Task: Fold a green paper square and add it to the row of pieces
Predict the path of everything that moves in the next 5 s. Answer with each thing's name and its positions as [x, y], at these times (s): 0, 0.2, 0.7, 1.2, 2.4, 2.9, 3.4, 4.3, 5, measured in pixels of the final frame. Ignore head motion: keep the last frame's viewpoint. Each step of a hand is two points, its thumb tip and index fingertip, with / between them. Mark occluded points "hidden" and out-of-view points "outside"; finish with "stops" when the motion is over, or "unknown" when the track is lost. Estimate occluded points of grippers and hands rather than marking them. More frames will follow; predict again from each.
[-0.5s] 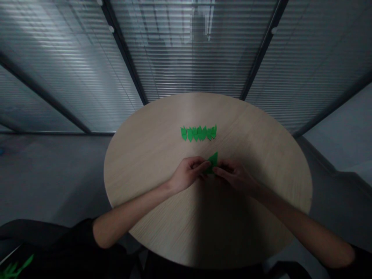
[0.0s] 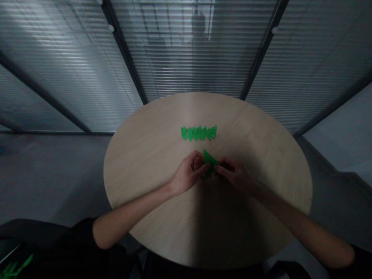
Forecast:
green folded paper: [209, 162] [209, 162] [212, 169] [211, 169] [210, 168] [210, 167] [211, 172] [211, 166] [211, 170]
left hand: [212, 165]/[206, 163] [211, 165]/[207, 163] [210, 168]/[217, 167] [215, 169]/[210, 165] [212, 165]/[211, 171] [215, 173]/[211, 174] [213, 167]/[209, 175] [216, 172]/[212, 182] [214, 165]/[209, 174]

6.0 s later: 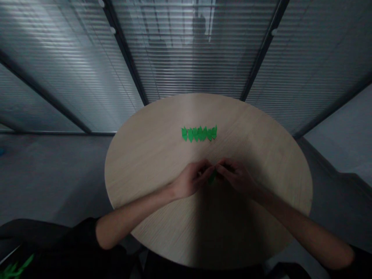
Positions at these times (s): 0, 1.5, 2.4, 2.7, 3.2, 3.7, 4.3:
green folded paper: [213, 176] [214, 165] [213, 171] [213, 174] [211, 177] [212, 165] [215, 162]
right hand: [215, 166]/[216, 174] [221, 159]/[221, 171] [215, 167]/[217, 177] [214, 169]/[216, 178] [216, 166]/[217, 177] [218, 160]/[220, 173] [221, 157]/[222, 169]

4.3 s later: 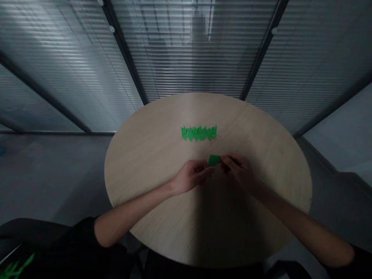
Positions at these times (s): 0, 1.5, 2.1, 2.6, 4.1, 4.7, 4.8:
left hand: [216, 169]/[208, 178] [212, 169]/[212, 159] [214, 167]/[209, 164] [212, 161]/[205, 167] [206, 163]/[208, 160] stops
right hand: [221, 156]/[221, 167] [218, 159]/[216, 160] [213, 168]/[213, 164] [216, 170]/[214, 166] [216, 164]/[212, 157] stops

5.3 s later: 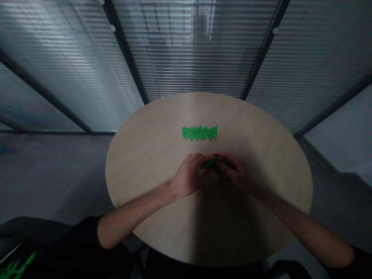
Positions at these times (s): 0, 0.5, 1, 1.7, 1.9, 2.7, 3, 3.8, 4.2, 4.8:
left hand: [210, 170]/[214, 161] [210, 168]/[213, 164] [210, 166]/[211, 165] [215, 173]/[211, 163] [212, 174]/[214, 164] [211, 169]/[210, 165] stops
right hand: [218, 164]/[212, 156] [215, 168]/[212, 159] [217, 172]/[214, 162] [217, 168]/[214, 166] [219, 166]/[216, 165] [220, 168]/[219, 168] [220, 168]/[218, 164] [219, 168]/[218, 166] [220, 167]/[219, 166] [221, 164]/[222, 165]

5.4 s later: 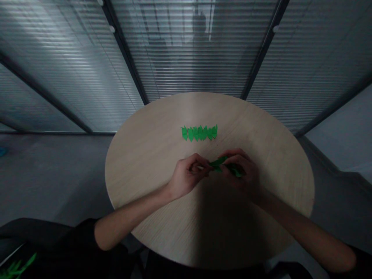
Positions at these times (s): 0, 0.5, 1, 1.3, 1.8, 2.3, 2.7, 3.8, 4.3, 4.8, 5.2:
left hand: [212, 170]/[207, 168] [218, 173]/[214, 162] [217, 169]/[217, 162] [217, 168]/[220, 163] [217, 169]/[220, 164] [216, 168]/[220, 164] [216, 168]/[220, 165] [216, 167]/[221, 163] [216, 167]/[216, 164] [214, 167]/[213, 165] [213, 168]/[212, 163]
right hand: [222, 167]/[224, 167] [221, 167]/[223, 168] [220, 164]/[223, 166] [221, 165]/[224, 166] [222, 164]/[225, 166] [221, 166]/[225, 166] [222, 164]/[225, 165] [223, 164]/[226, 161] [219, 169]/[222, 164] [217, 170]/[217, 167] [218, 170]/[215, 168]

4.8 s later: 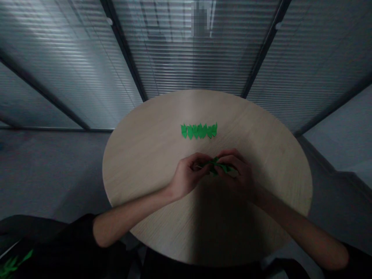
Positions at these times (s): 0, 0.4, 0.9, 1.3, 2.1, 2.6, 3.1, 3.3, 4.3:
green folded paper: [216, 166] [214, 165] [213, 165] [213, 166] [213, 165] [212, 165] [209, 165] [207, 164] [205, 163]

